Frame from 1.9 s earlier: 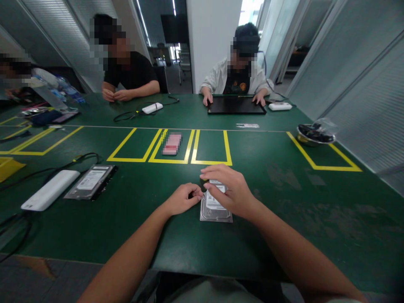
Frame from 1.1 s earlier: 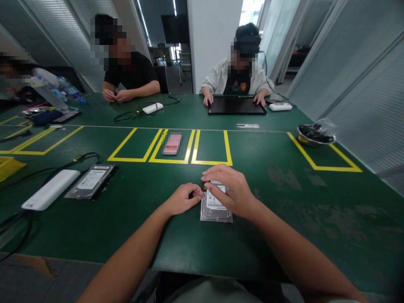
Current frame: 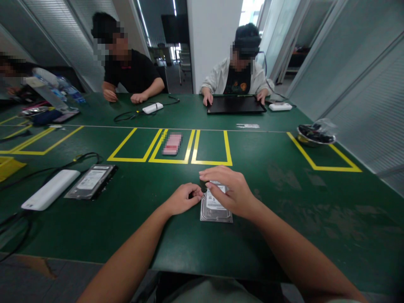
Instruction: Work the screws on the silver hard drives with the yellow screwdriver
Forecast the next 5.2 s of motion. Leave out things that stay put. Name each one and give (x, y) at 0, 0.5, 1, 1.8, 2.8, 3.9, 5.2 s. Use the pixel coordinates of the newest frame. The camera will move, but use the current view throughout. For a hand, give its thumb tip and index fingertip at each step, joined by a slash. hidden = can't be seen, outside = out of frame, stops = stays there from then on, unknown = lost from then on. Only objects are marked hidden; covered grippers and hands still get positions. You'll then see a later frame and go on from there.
right hand: (210, 185)/(201, 181) (210, 186)/(200, 178) (210, 185)/(201, 181) (210, 187)/(197, 183) (208, 187)/(200, 182) (204, 191)/(204, 184) (207, 187)/(201, 183)

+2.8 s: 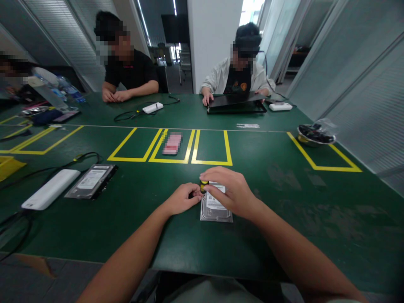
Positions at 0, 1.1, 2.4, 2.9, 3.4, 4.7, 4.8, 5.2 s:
yellow and black screwdriver: (204, 186) (207, 184) (205, 186) (205, 186) (206, 186) (253, 168) (257, 171) (253, 182)
right hand: (208, 187)/(200, 182) (204, 191)/(204, 184) (207, 187)/(201, 183) (212, 184)/(199, 180) (210, 187)/(196, 178) (248, 171)/(246, 165) (252, 173)/(253, 168) (252, 185)/(254, 184)

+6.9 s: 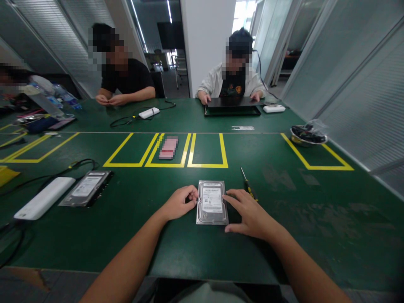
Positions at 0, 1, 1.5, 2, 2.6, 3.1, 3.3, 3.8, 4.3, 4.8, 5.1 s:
left hand: (195, 202)/(197, 200) (193, 200)/(195, 198) (192, 194)/(192, 192) (153, 194)/(152, 190) (113, 198)/(97, 203) (114, 196)/(98, 200) (114, 196)/(98, 198) (114, 194)/(99, 198) (112, 196)/(104, 199) (105, 199)/(102, 200) (103, 202)/(99, 204)

